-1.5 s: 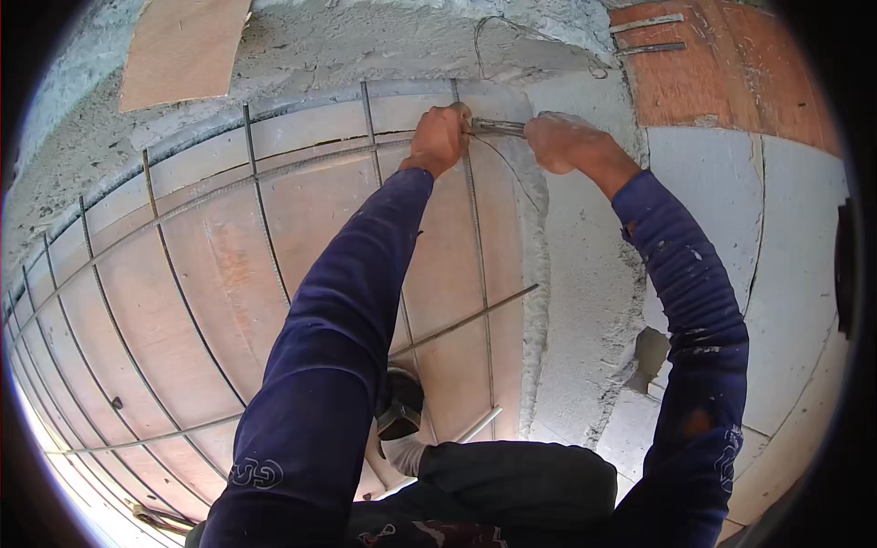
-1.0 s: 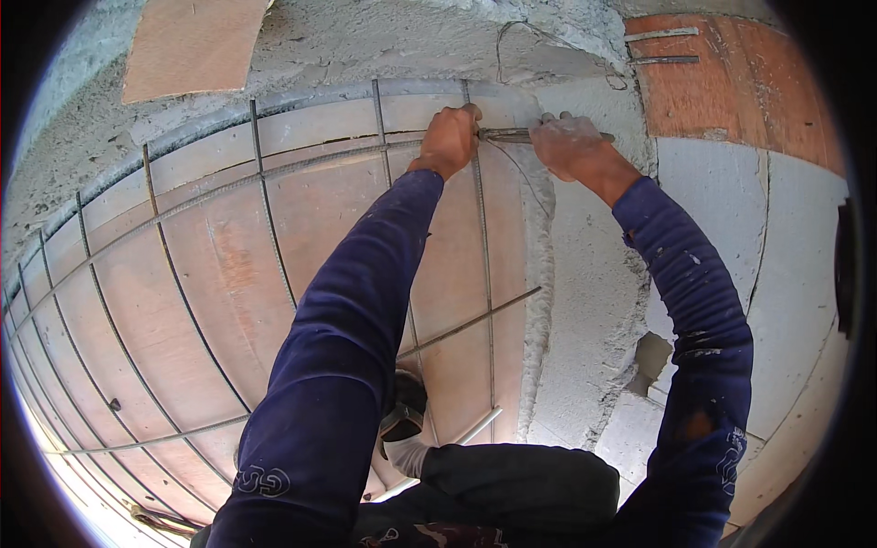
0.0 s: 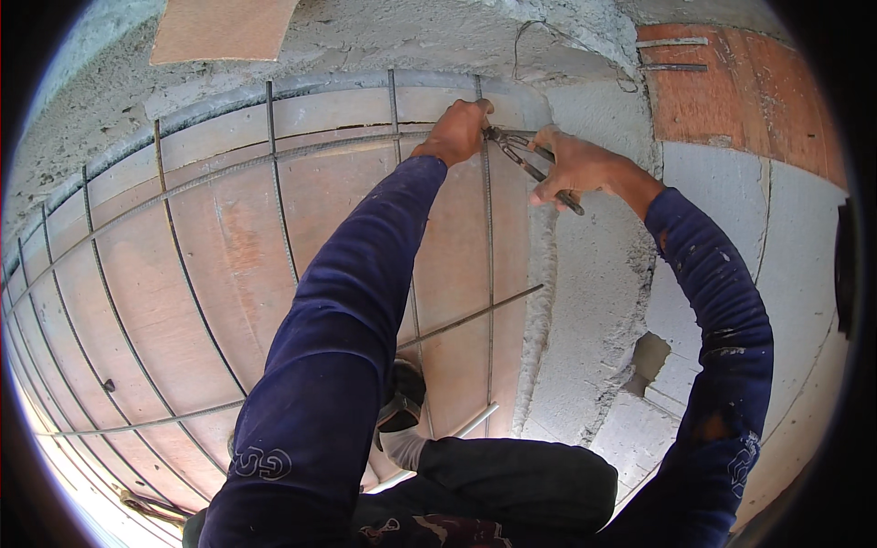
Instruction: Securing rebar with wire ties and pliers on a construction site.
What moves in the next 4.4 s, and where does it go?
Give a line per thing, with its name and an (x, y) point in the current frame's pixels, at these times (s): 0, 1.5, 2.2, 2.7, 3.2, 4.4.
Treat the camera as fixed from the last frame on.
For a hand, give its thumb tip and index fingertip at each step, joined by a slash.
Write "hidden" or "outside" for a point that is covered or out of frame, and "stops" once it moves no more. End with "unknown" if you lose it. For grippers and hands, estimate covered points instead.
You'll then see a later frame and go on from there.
long-handled metal pincer pliers: (534, 164) (532, 150) (534, 150) (531, 167) (511, 192) (534, 156)
thin tie wire: hidden (556, 130) (530, 154) (513, 170) (492, 187) hidden
left hand: (475, 135)/(488, 113) (476, 134)/(493, 114) (474, 134)/(492, 116) (474, 137)/(493, 117) (474, 137)/(494, 117) (343, 352)/(353, 333)
right hand: (530, 182)/(538, 176) (549, 169)/(555, 159) (554, 175)/(565, 151) (540, 175)/(551, 166) (523, 181)/(504, 207) (533, 161)/(563, 173)

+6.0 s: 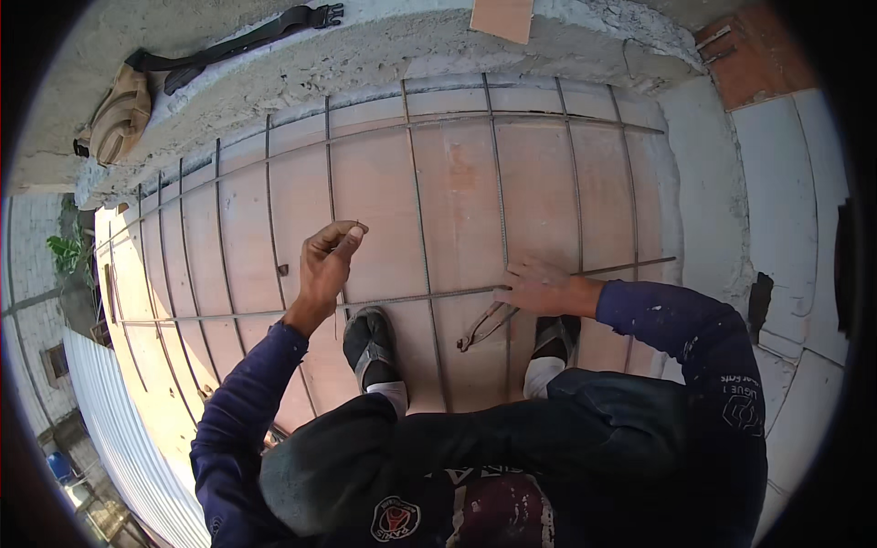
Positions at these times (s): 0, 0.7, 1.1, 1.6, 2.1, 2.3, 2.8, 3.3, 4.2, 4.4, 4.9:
thin tie wire: (363, 226) (423, 233) (455, 247) (445, 247) (440, 257) (434, 247) (443, 190) (431, 145) (429, 122) (425, 124) (420, 128)
left hand: (359, 229)/(366, 236) (417, 238)/(417, 228) (444, 259)/(444, 261) (429, 224)/(436, 209) (426, 228)/(434, 230) (423, 225)/(427, 228) (403, 166)/(404, 165) (402, 129)/(405, 126) (399, 162)/(398, 151) (412, 152)/(407, 143) (411, 148)/(410, 145)
right hand: (520, 301)/(501, 291) (431, 225)/(426, 228) (489, 209)/(486, 210) (442, 206)/(443, 210) (431, 232)/(437, 232) (427, 229)/(434, 232) (452, 201)/(449, 206) (444, 154)/(441, 157) (444, 118)/(441, 121) (436, 119)/(435, 122) (432, 123)/(432, 123)

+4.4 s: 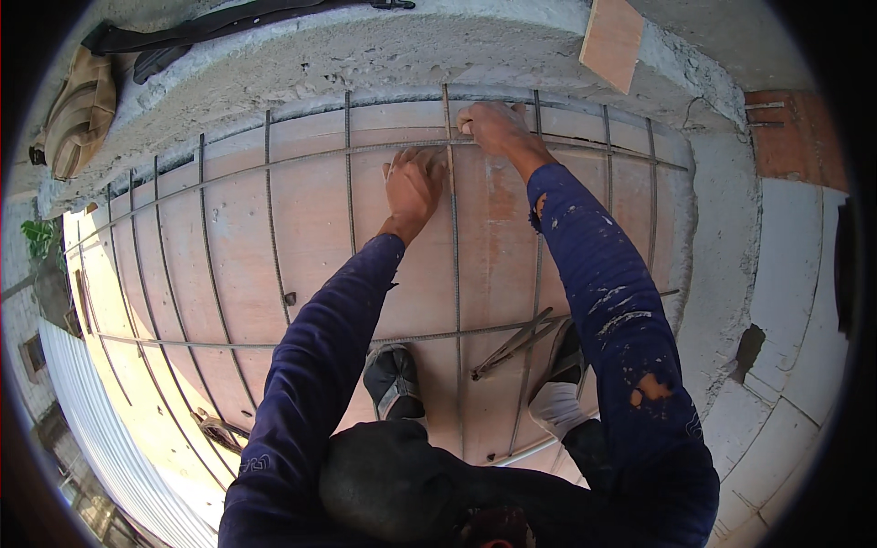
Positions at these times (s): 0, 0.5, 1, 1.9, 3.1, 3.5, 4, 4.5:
thin tie wire: (454, 133) (447, 137) (451, 136) (449, 145) (457, 135) (457, 121) (489, 149) (490, 151)
left hand: (437, 166)/(431, 153) (435, 161)/(433, 155) (435, 160)/(436, 150) (445, 137)/(447, 114) (453, 138)/(467, 124) (447, 145)/(456, 120) (447, 138)/(451, 121) (450, 142)/(458, 123)
right hand: (467, 129)/(465, 132) (462, 134)/(461, 133) (465, 130)/(471, 123) (450, 159)/(448, 153) (459, 126)/(455, 126) (472, 122)/(466, 117) (517, 178)/(524, 196) (522, 347)/(513, 332)

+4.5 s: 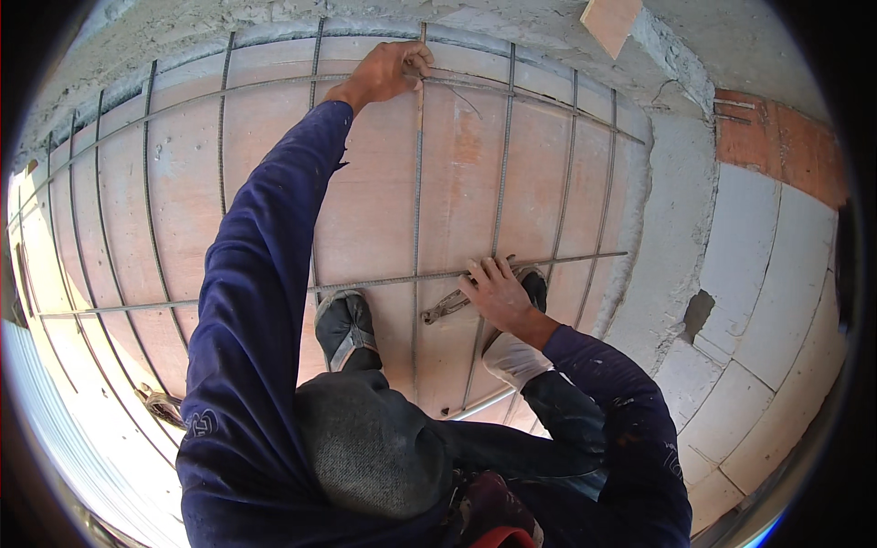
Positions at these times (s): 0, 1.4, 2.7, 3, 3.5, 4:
long-handled metal pincer pliers: (463, 295) (466, 55) (462, 79) (470, 79) (461, 77) (475, 84)
thin tie wire: (458, 93) (462, 96) hidden (439, 35) (437, 71) (434, 106)
right hand: (476, 294)/(468, 279) (501, 80)/(489, 55) (491, 107)/(512, 91) (498, 104)/(524, 93) (507, 91)/(491, 55) (505, 106)/(517, 90)

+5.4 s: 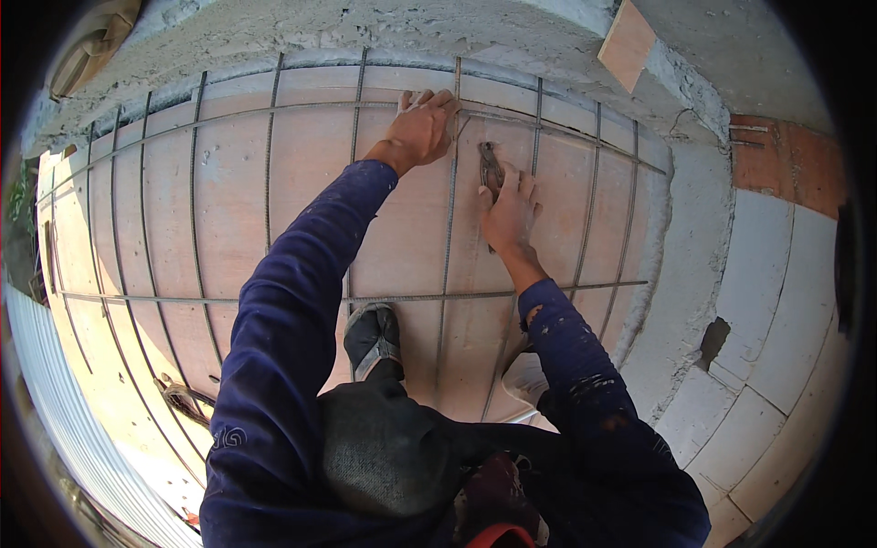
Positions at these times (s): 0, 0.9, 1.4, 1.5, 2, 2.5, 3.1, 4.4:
long-handled metal pincer pliers: (491, 185) (502, 195) (508, 201) stops
white plastic pipe: (505, 411) (505, 411) (505, 411) (505, 411) (505, 411) (562, 402) (686, 346) (757, 190)
thin tie wire: (463, 125) (477, 198) (483, 241) (487, 244) (505, 260) (514, 269) (526, 280) (526, 280)
left hand: (442, 140)/(455, 108) (367, 110)/(349, 113) (356, 110)/(343, 114) (353, 109)/(342, 113) (339, 105)/(336, 112) (259, 226)/(261, 228) (321, 227)/(319, 222) (309, 347)/(303, 339)
right hand: (492, 191)/(507, 171) (474, 145)/(472, 144) (486, 248)/(481, 241) (492, 254)/(487, 247) (507, 270)/(503, 261) (579, 371)/(580, 381) (678, 333)/(675, 338) (774, 161)/(772, 169)

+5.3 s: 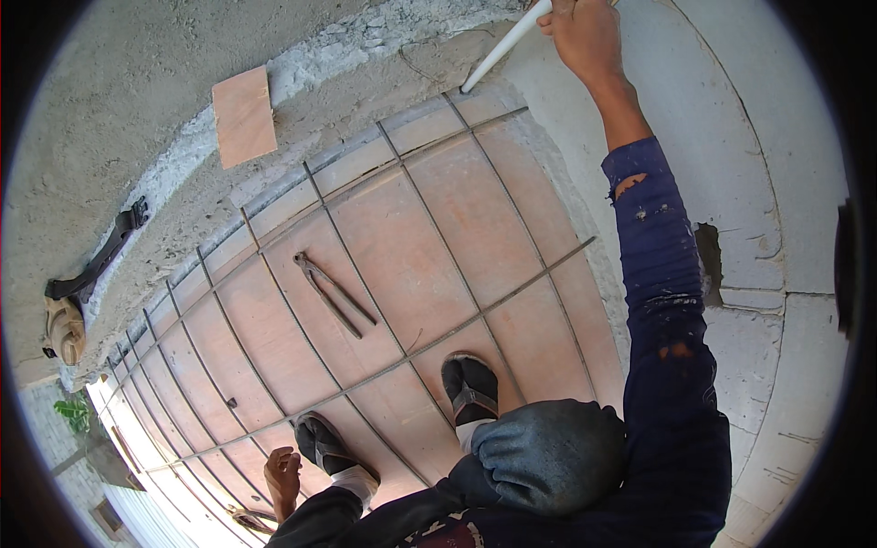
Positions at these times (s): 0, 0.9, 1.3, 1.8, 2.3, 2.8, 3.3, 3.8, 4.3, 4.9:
white plastic pipe: (523, 27) (550, 32) (528, 32) (526, 21) (520, 22) (522, 22) (519, 23) (508, 29) (532, 14) (547, 13)
right hand: outside (579, 7)/(600, 1) (555, 1)/(570, 2) outside outside outside outside outside outside outside

